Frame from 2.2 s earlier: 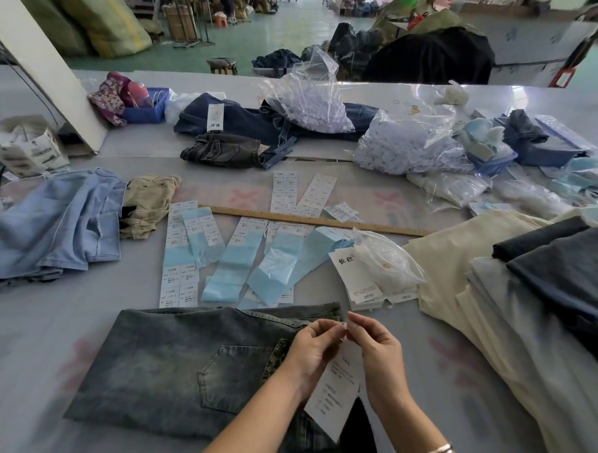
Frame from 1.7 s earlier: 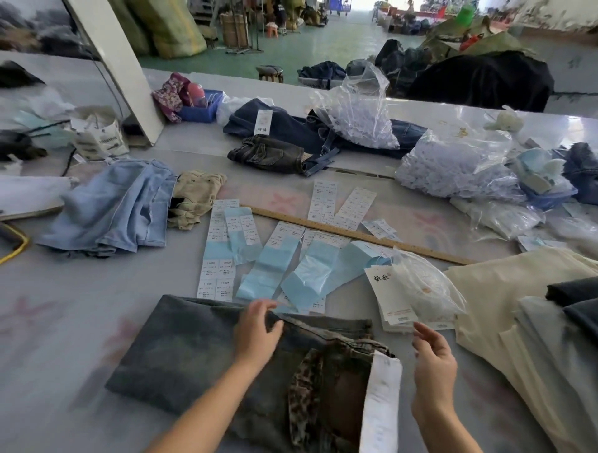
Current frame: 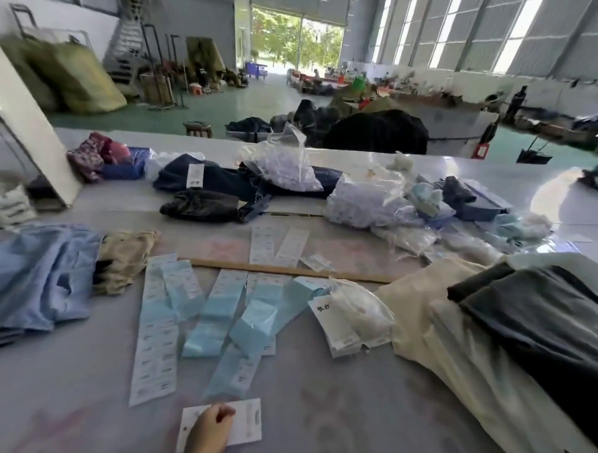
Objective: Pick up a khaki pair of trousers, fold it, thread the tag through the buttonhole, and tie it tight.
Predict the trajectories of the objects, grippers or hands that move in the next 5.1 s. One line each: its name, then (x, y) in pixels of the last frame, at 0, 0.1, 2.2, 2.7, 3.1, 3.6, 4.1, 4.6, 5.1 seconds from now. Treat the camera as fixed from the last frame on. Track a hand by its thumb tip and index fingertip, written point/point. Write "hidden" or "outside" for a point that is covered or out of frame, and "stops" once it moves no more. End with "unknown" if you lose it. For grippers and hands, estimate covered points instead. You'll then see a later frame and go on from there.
khaki trousers: (121, 259) (121, 259) hidden (298, 408) (277, 423) (269, 404) (277, 429) (277, 423) (272, 432)

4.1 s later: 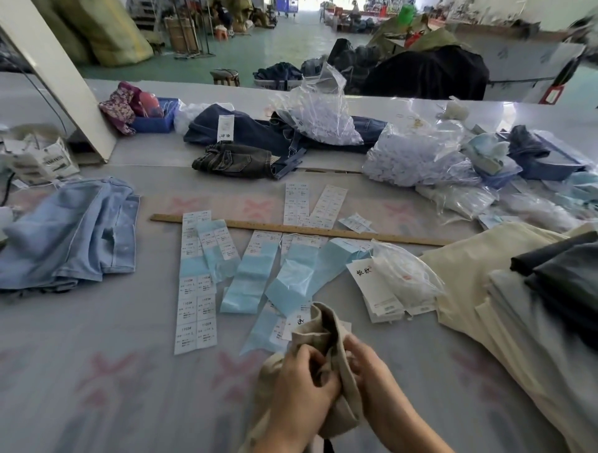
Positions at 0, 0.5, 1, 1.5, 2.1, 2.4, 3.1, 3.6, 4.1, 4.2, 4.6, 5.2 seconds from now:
khaki trousers: (313, 383) (313, 378) (308, 386) (312, 385) (288, 390) (291, 395) (294, 393) stops
white paper hang tag: (374, 287) (374, 287) (374, 287) (374, 287) (374, 287) (374, 287) (371, 278) (271, 322) (249, 306) stops
left hand: (340, 371)/(326, 368) (272, 372)/(276, 350) (270, 377)/(267, 353) (270, 389)/(272, 355) (343, 407)/(346, 367) (328, 430)/(325, 402) (338, 449)/(334, 417) (278, 306)/(296, 319) (257, 286)/(252, 286) (258, 288)/(254, 276) (257, 286)/(251, 260) (258, 285)/(254, 264)
right hand: (334, 344)/(329, 355) (351, 342)/(331, 337) (357, 340)/(326, 346) (357, 347)/(332, 341) (377, 368)/(366, 354) (364, 303)/(369, 298) (378, 295)/(380, 301) (271, 359)/(284, 359) (264, 251)/(261, 246) (260, 254)/(259, 250) (263, 252)/(261, 258) (258, 252)/(259, 255)

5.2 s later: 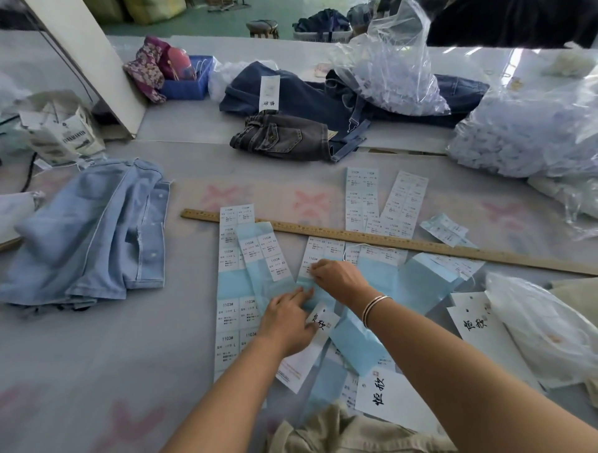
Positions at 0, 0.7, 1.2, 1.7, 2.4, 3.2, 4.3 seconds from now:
white paper hang tag: (307, 350) (307, 351) (306, 347) (311, 327) outside outside outside
small white label sticker: (308, 269) (310, 270) (318, 257) (400, 318) outside outside outside
left hand: (317, 317)/(310, 283) (318, 315)/(311, 288) (317, 317)/(312, 290) (311, 307)/(327, 311) (453, 438)/(484, 446) (439, 439)/(460, 446) (463, 442)/outside
right hand: (315, 268)/(316, 270) (313, 275)/(313, 277) (314, 259)/(317, 260) (403, 325)/(401, 319) outside (554, 308)/(547, 309) (569, 313)/(571, 318)

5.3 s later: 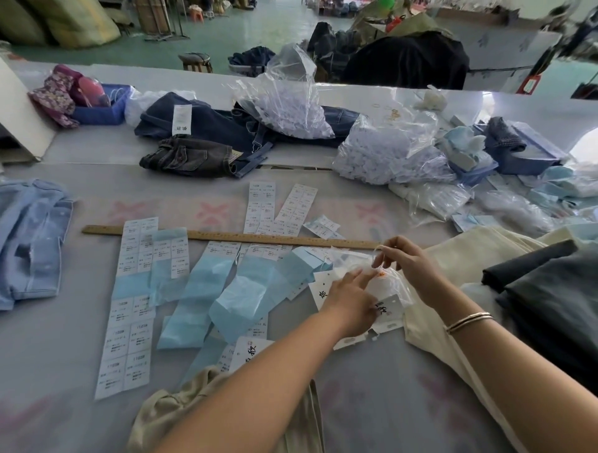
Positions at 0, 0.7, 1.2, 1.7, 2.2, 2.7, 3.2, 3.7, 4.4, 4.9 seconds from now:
white paper hang tag: (378, 313) (369, 316) (363, 326) (290, 364) (246, 423) outside outside outside outside outside
small white label sticker: hidden hidden hidden (293, 369) (246, 431) outside outside outside outside outside
thin white tag string: (380, 248) (381, 242) (373, 201) (327, 277) (288, 355) hidden hidden hidden (271, 439) (300, 402)
left hand: (378, 306)/(373, 311) (374, 314)/(377, 303) (373, 324)/(380, 304) (306, 339)/(315, 318) (267, 396)/(272, 401) outside (258, 421)/(267, 420) (263, 424)/(260, 423) (270, 427)/(271, 437) (272, 401)/(274, 407)
right hand: (380, 249)/(382, 251) (382, 239)/(381, 244) (365, 210)/(364, 215) (319, 281)/(322, 285) (284, 374)/(275, 362) outside (283, 420)/(272, 432) (277, 425)/(263, 441) (273, 432)/(271, 439) (315, 386)/(301, 382)

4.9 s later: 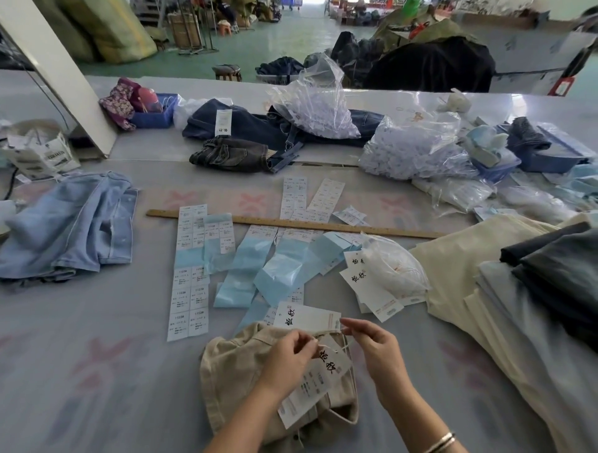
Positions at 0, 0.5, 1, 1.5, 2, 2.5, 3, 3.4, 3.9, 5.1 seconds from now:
white paper hang tag: (314, 381) (314, 383) (346, 406) (331, 402) (315, 400) (319, 392) (313, 364) (312, 380) stops
small white label sticker: (312, 387) (314, 387) (348, 418) (333, 411) (316, 405) (321, 397) hidden hidden hidden hidden
thin white tag string: (338, 341) (334, 331) (339, 337) (337, 327) (334, 333) (330, 333) (341, 320) (336, 314) (332, 314) (330, 318)
left hand: (315, 341)/(316, 345) (326, 326)/(331, 329) (333, 325)/(332, 325) (329, 326)/(335, 330) (326, 336)/(334, 332) (315, 316)/(317, 319) (325, 302)/(328, 324) (335, 306)/(335, 314) (329, 320)/(331, 311) (328, 318)/(326, 313)
right hand: (350, 329)/(340, 322) (336, 336)/(331, 343) (338, 340)/(346, 357) (332, 331)/(329, 347) (332, 336)/(324, 348) (342, 332)/(337, 329) (349, 309)/(343, 310) (339, 313)/(342, 316) (340, 316)/(334, 315) (337, 322)/(330, 326)

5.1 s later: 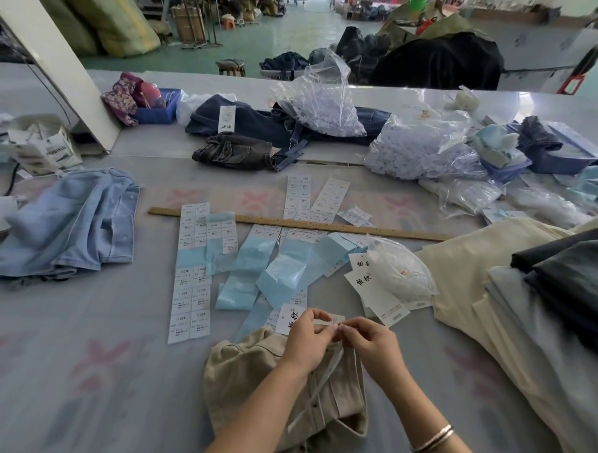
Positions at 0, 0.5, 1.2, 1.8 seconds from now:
khaki trousers: (283, 392) (283, 392) (282, 408) (276, 388)
white paper hang tag: (318, 385) (325, 370) (294, 371) outside
thin white tag string: (335, 324) (336, 322) (321, 337) hidden
left hand: (333, 323)/(331, 319) (335, 325)/(330, 315) (245, 389)/(232, 387) (275, 319)/(264, 274)
right hand: (342, 328)/(335, 333) (340, 332)/(342, 339) (306, 331)/(303, 331) (285, 337)/(287, 318)

